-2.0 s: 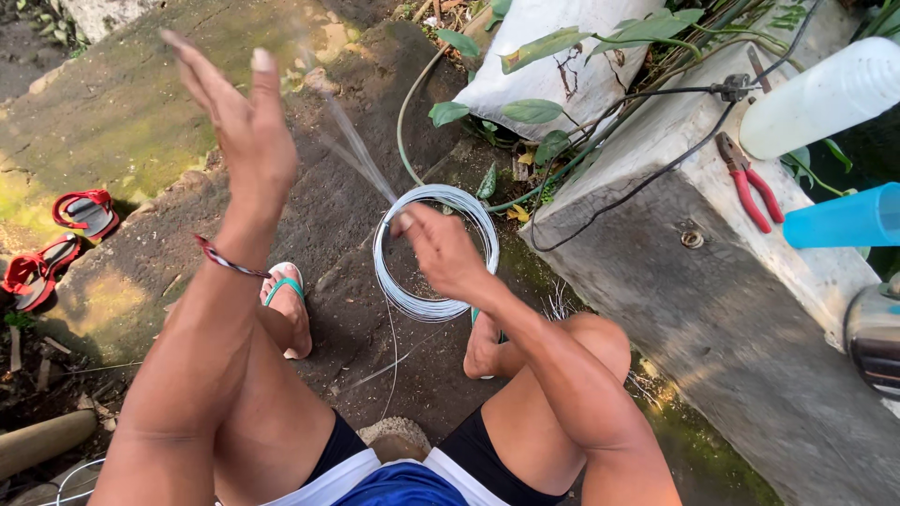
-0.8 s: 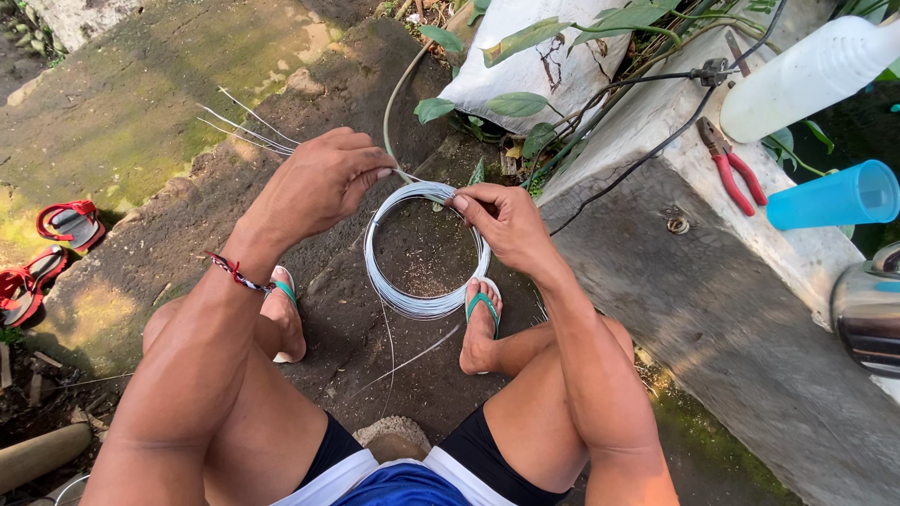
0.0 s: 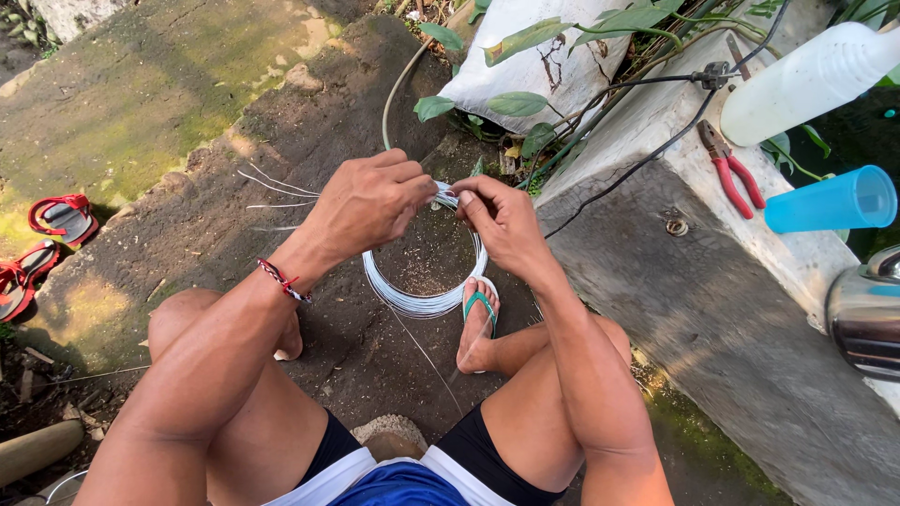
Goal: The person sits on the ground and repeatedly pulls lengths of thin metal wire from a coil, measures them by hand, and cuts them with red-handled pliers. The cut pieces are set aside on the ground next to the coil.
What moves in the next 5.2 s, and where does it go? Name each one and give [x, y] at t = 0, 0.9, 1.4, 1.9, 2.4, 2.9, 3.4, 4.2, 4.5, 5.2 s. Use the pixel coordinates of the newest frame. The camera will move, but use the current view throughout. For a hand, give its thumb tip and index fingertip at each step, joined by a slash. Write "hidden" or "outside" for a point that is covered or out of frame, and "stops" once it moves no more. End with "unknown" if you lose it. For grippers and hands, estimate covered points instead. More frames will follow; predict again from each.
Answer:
red-handled pliers: [727, 166] [727, 166] [727, 166] [727, 166] [727, 166] [727, 166] [727, 166] [727, 166] [727, 166] [708, 162]
folded length of thin wire: [291, 197] [302, 211] [422, 345] [393, 346] [342, 161] [313, 151] [356, 141] [314, 237] [310, 231] [273, 252]
left hand: [420, 203]/[423, 194] [432, 199]/[429, 189] [445, 188]/[444, 189] [419, 148]/[417, 153] [268, 49]/[271, 59] [176, 28]/[182, 39] [215, 46]/[164, 34] [447, 220]/[466, 208] [455, 217]/[455, 208] [439, 195]/[441, 186]
right hand: [461, 195]/[452, 196] [463, 198]/[464, 190] [464, 182]/[460, 177] [437, 180]/[408, 181] [389, 206]/[380, 227] [390, 217]/[385, 240] [448, 201]/[449, 206] [478, 214]/[480, 213] [505, 198]/[500, 193] [696, 174]/[738, 160]

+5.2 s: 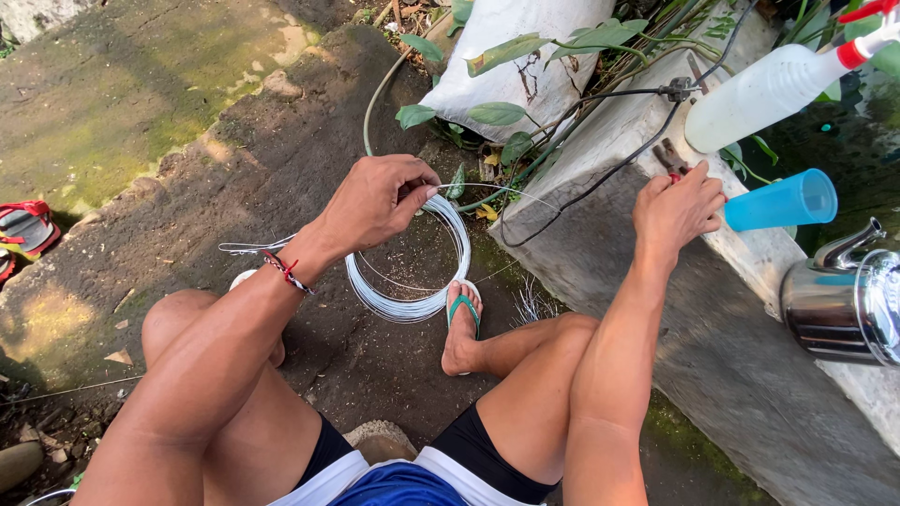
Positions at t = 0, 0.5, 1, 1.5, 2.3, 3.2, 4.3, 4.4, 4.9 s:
red-handled pliers: [674, 167] [670, 165] [594, 177] [439, 220] [444, 198] [441, 199] [450, 195] [454, 195] [457, 188]
folded length of thin wire: [267, 246] [267, 244] [258, 242] [242, 238] [264, 216] [245, 216] [255, 221] [258, 220] [267, 217]
left hand: [431, 192]/[433, 184] [429, 191]/[431, 180] [419, 180]/[424, 169] [406, 157]/[408, 145] [412, 175]/[422, 165] [406, 201]/[414, 189] [415, 201]/[430, 184] [416, 202]/[432, 184] [421, 198]/[437, 186]
right hand: [662, 179]/[698, 166] [664, 201]/[687, 165] [584, 192]/[572, 172] [429, 241]/[406, 203] [436, 219]/[426, 194] [435, 217]/[428, 208] [429, 201]/[445, 219] [432, 199]/[446, 216] [440, 194]/[448, 193]

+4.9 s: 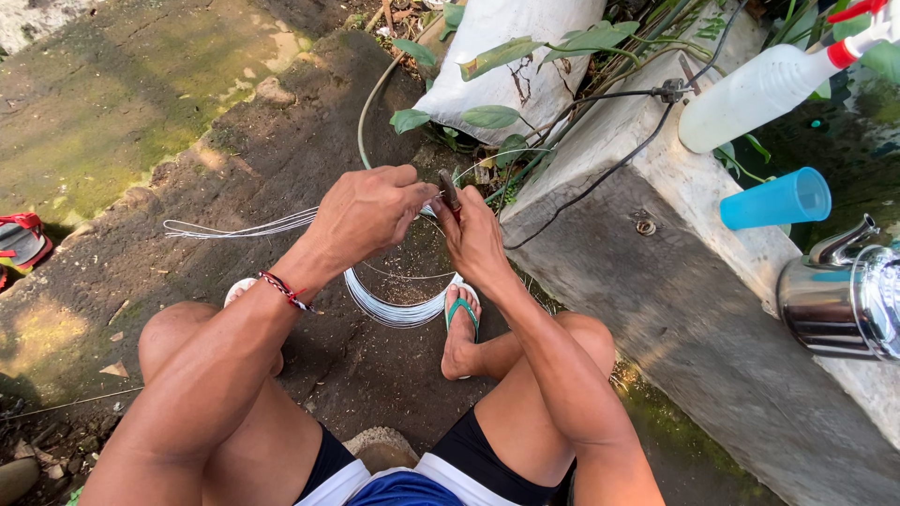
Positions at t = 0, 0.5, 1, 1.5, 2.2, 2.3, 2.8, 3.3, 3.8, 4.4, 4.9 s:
red-handled pliers: [450, 197] [450, 226] [561, 197] [670, 167] [681, 179] stops
folded length of thin wire: [260, 229] [256, 242] [259, 245] [281, 255] [277, 249] [276, 248] [273, 243] [281, 238] hidden hidden [254, 224]
single strand of thin wire: hidden [488, 150] [472, 155] [503, 185] [482, 330] [466, 339] [498, 293] [539, 225] hidden hidden [398, 268]
left hand: [414, 207]/[430, 194] [418, 193]/[425, 183] [418, 186]/[427, 176] [437, 215]/[455, 200] [438, 209]/[450, 199] [434, 209]/[446, 198] [433, 216]/[442, 202] [436, 211]/[432, 202] [438, 219]/[436, 219] [429, 211]/[429, 211] [414, 185]/[410, 178]
right hand: [434, 202]/[442, 201] [439, 234]/[438, 232] [559, 192]/[568, 192] [662, 157]/[692, 141] [457, 199]/[445, 189] [458, 200]/[449, 191] [455, 205]/[458, 195] [449, 209]/[451, 197] [454, 209]/[449, 211] [451, 204]/[451, 210] [418, 230]/[425, 224]

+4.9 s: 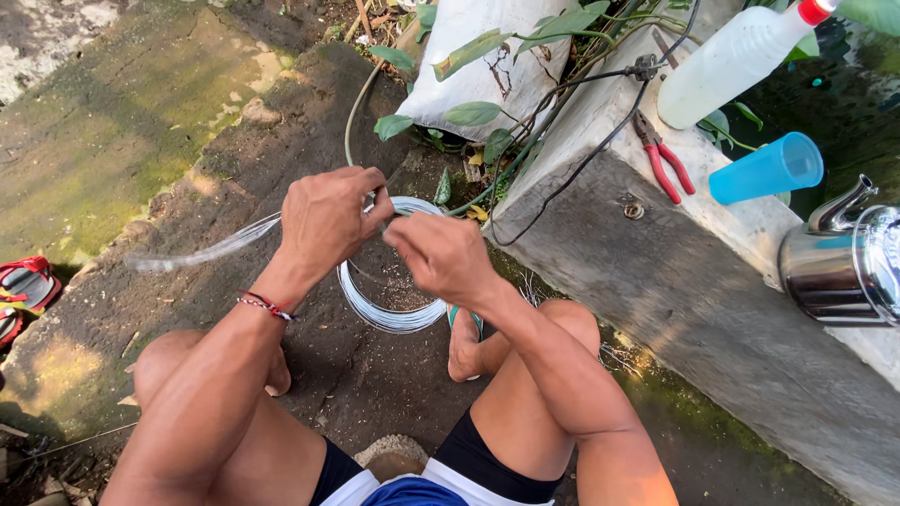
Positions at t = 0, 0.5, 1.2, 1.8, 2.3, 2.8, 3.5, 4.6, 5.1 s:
folded length of thin wire: [225, 247] [319, 220] [297, 187] [265, 181] [485, 128] [441, 112] [430, 124] hidden hidden
single strand of thin wire: [377, 275] hidden hidden hidden hidden [439, 232] [403, 212] [416, 219] [384, 172]
left hand: [384, 191]/[380, 185] [217, 91]/[238, 90] [140, 85]/[161, 77] outside/[6, 74] [181, 85]/[192, 97] [431, 213]/[438, 220] [398, 181]/[405, 193] [399, 180]/[404, 187] [364, 144]/[371, 153]
right hand: [392, 236]/[398, 229] [433, 196]/[433, 168] [381, 240]/[380, 256] [444, 237]/[441, 250] [494, 160]/[467, 160] [447, 162]/[415, 149] [477, 183]/[461, 169] [660, 360]/[651, 354] [494, 190]/[480, 183]

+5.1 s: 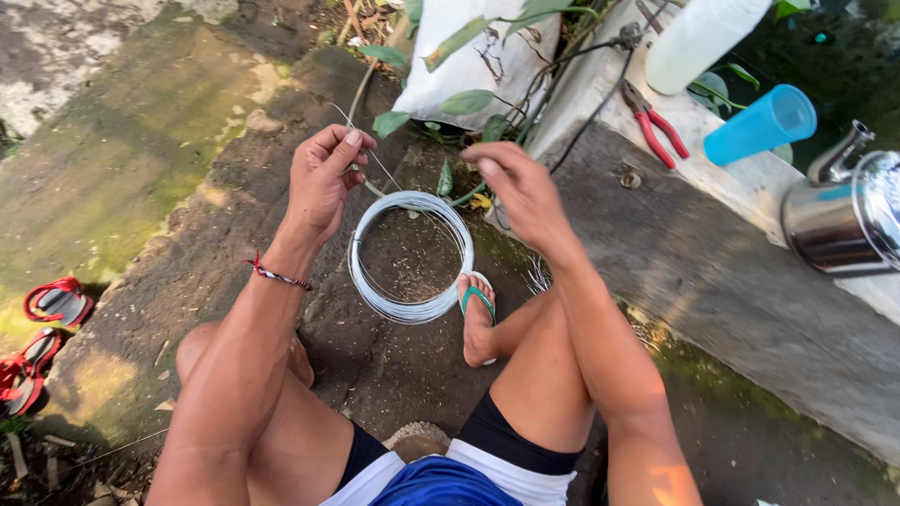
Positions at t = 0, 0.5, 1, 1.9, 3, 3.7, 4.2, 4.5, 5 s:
single strand of thin wire: [377, 160] [318, 135] [425, 155] [384, 153] [411, 164] [426, 153] [422, 146] [415, 167] [403, 168]
left hand: [354, 134]/[362, 143] [298, 128]/[312, 133] [372, 178]/[385, 182] [365, 157]/[366, 152] [376, 168]/[370, 157] [401, 189]/[397, 161] [410, 203]/[402, 138] [393, 196]/[400, 169] [378, 203]/[391, 179]
right hand: [488, 169]/[474, 164] [378, 163]/[338, 190] [471, 96]/[447, 84] [401, 152]/[402, 158] [424, 173]/[420, 165] [421, 174]/[415, 176] [412, 180]/[410, 182] [414, 182]/[414, 188] [409, 194]/[408, 201]

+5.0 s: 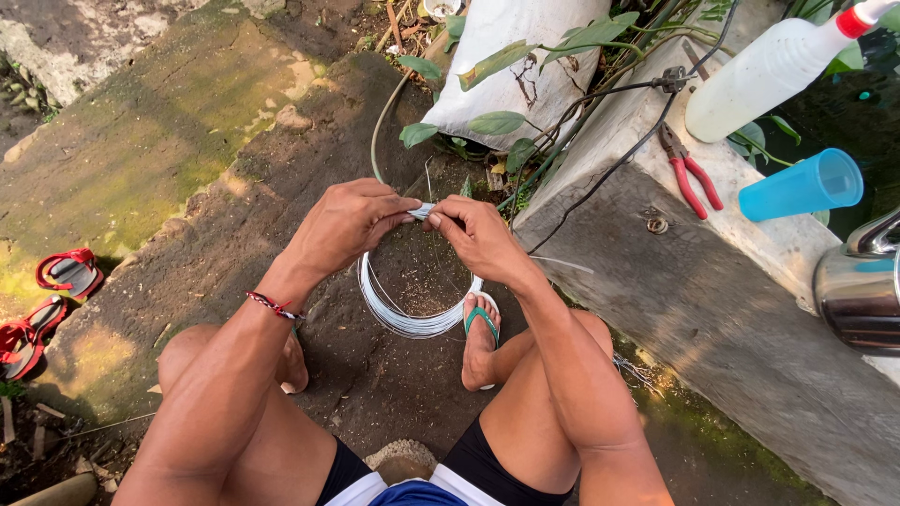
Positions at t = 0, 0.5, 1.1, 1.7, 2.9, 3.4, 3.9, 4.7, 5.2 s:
single strand of thin wire: [429, 191] [425, 192] [421, 195] [421, 198] [445, 211] [446, 190] [438, 190] [419, 250] [578, 250]
left hand: [400, 223]/[416, 201] [397, 225]/[413, 202] [396, 226]/[409, 207] [404, 225]/[409, 209] [404, 212]/[424, 195] [409, 245]/[433, 224] [403, 243]/[425, 222] [411, 231]/[425, 216] [422, 271]/[440, 249]
right hand: [432, 217]/[430, 223] [430, 220]/[426, 226] [427, 223]/[425, 230] [428, 224]/[425, 232] [445, 214]/[437, 228] [458, 196]/[459, 201] [448, 201]/[447, 197] [435, 262]/[432, 262] [461, 221]/[463, 219]

